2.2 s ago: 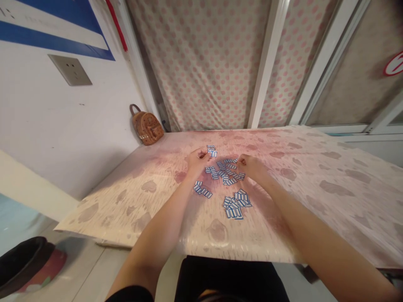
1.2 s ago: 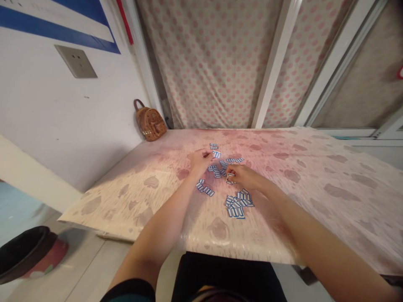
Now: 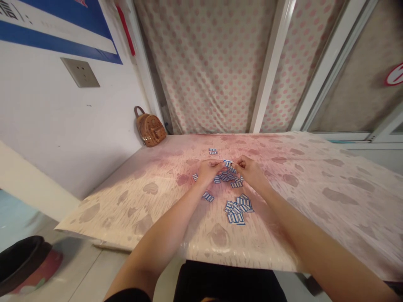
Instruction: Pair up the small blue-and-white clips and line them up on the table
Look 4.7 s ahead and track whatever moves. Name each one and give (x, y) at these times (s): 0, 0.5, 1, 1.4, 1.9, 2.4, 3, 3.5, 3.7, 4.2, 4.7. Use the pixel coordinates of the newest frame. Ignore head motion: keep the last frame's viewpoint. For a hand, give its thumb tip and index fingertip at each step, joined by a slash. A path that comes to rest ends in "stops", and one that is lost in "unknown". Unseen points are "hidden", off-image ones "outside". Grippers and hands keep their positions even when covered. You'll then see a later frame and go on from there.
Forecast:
small stack of blue-and-white clips: (227, 164) (228, 164) (213, 154) (215, 156) (224, 160) (227, 161) (226, 162) (228, 163) (220, 162) (209, 163) (209, 164)
left hand: (226, 164)/(226, 164) (225, 163)/(226, 164) (209, 154)/(210, 155) (212, 156)/(213, 157) (223, 159)/(222, 160) (226, 161)/(226, 162) (227, 161)/(226, 163) (226, 163)/(227, 165) (218, 162)/(216, 163) (207, 163)/(206, 164) (206, 164)/(206, 165)
right hand: (234, 164)/(236, 167) (234, 163)/(234, 166) (224, 177)/(218, 181) (222, 181)/(218, 180) (235, 162)/(236, 164) (233, 163)/(234, 166) (232, 161)/(233, 162) (232, 163)/(233, 167) (236, 166)/(236, 166) (242, 220)/(233, 197) (237, 199)/(224, 195)

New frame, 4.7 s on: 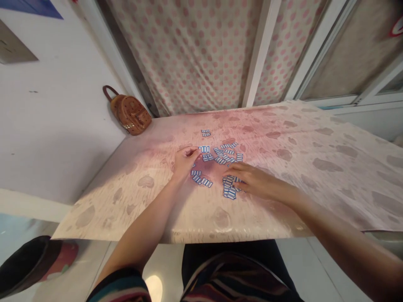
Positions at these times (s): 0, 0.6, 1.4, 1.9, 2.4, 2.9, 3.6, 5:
small stack of blue-and-white clips: (205, 149) (209, 153) (223, 145) (227, 149) (228, 149) (228, 150) (229, 151) (194, 136)
left hand: (201, 150)/(202, 151) (205, 152)/(206, 154) (222, 144)/(221, 147) (223, 149)/(223, 150) (225, 150)/(225, 150) (226, 150)/(226, 151) (227, 153)/(227, 153) (192, 137)/(191, 138)
right hand: (236, 182)/(223, 179) (232, 182)/(224, 179) (234, 147)/(234, 153) (233, 151)/(238, 163) (233, 152)/(235, 164) (232, 154)/(235, 167) (234, 143)/(234, 156) (234, 156)/(231, 157)

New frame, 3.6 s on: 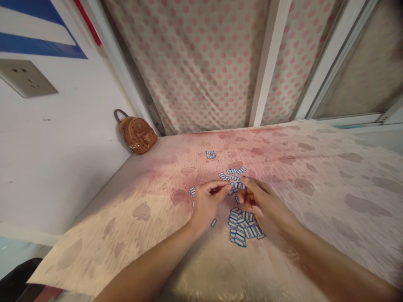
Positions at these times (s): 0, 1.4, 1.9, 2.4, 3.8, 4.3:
small stack of blue-and-white clips: (235, 184) (196, 162) (195, 162) (197, 164) (216, 177) (225, 185)
left hand: (233, 186)/(233, 185) (193, 163)/(193, 164) (193, 164)/(193, 165) (194, 165)/(194, 166) (212, 177)/(214, 177) (225, 186)/(226, 187)
right hand: (241, 176)/(241, 189) (242, 187)/(237, 188) (245, 184)/(239, 183) (243, 183)/(238, 184) (228, 182)/(226, 183) (232, 185)/(234, 189)

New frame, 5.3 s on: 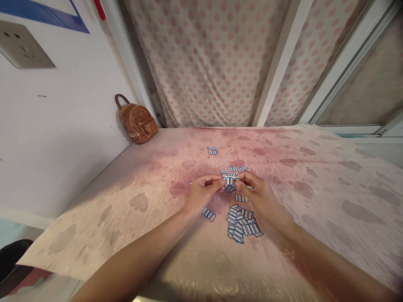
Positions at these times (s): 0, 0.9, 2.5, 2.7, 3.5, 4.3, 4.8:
small stack of blue-and-white clips: (229, 180) (229, 181) (215, 158) stops
heap of blue-and-white clips: (242, 223) (242, 223) (242, 223) (242, 223) (242, 223) (239, 214) (234, 197)
left hand: (228, 180)/(227, 182) (229, 182)/(227, 184) (211, 157)/(212, 160) (212, 156)/(214, 158) (211, 157)/(208, 157) (244, 262)/(251, 224) (233, 227)/(240, 203)
right hand: (236, 180)/(236, 186) (234, 182)/(236, 189) (247, 173)/(245, 176) (247, 174)/(246, 179) (245, 176)/(245, 182) (255, 169)/(253, 173) (254, 170)/(253, 176)

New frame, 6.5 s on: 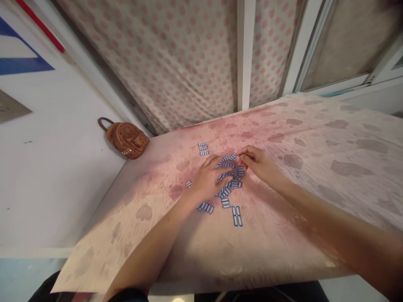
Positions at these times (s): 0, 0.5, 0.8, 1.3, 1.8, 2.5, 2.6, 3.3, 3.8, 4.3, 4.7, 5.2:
blue-and-white clip: hidden hidden hidden hidden hidden hidden hidden (237, 167) (234, 167) (224, 171) (224, 171) (222, 168)
heap of blue-and-white clips: (229, 183) (223, 175) (217, 182) stops
left hand: (231, 179)/(234, 171) (231, 184)/(235, 184) (227, 180)/(230, 180) (226, 178)/(229, 179) (225, 178)/(228, 179) (225, 178)/(227, 179) (225, 178)/(227, 179) (224, 177)/(227, 179) (224, 176)/(226, 178) (231, 181)/(226, 169) (226, 178)/(226, 176) (219, 173)/(223, 170)
right hand: (240, 156)/(237, 157) (245, 158)/(240, 159) (247, 159)/(241, 161) (243, 161)/(233, 158) (241, 164)/(230, 164) (235, 167)/(226, 166) (235, 168)/(226, 166) (234, 169)/(232, 166) (236, 166)/(235, 169) (227, 168)/(227, 169) stops

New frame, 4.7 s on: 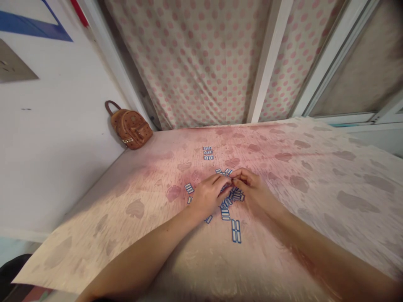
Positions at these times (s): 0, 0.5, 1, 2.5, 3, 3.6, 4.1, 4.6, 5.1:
blue-and-white clip: (230, 180) (228, 177) (226, 178) (221, 167) (221, 167) (218, 167) (227, 174) (228, 181) (227, 179)
left hand: (231, 188)/(231, 186) (224, 182)/(230, 180) (222, 181)/(227, 179) (214, 172)/(222, 171) (218, 171)/(222, 170) (217, 171)/(220, 173) (224, 177)/(228, 178) (225, 179)/(223, 172) (221, 176)/(223, 178)
right hand: (232, 179)/(230, 178) (234, 178)/(232, 177) (242, 168)/(252, 179) (245, 171)/(243, 173) (245, 171)/(242, 175) (242, 176)/(235, 179) (233, 177)/(232, 179) (232, 179)/(234, 185) (242, 173)/(242, 178)

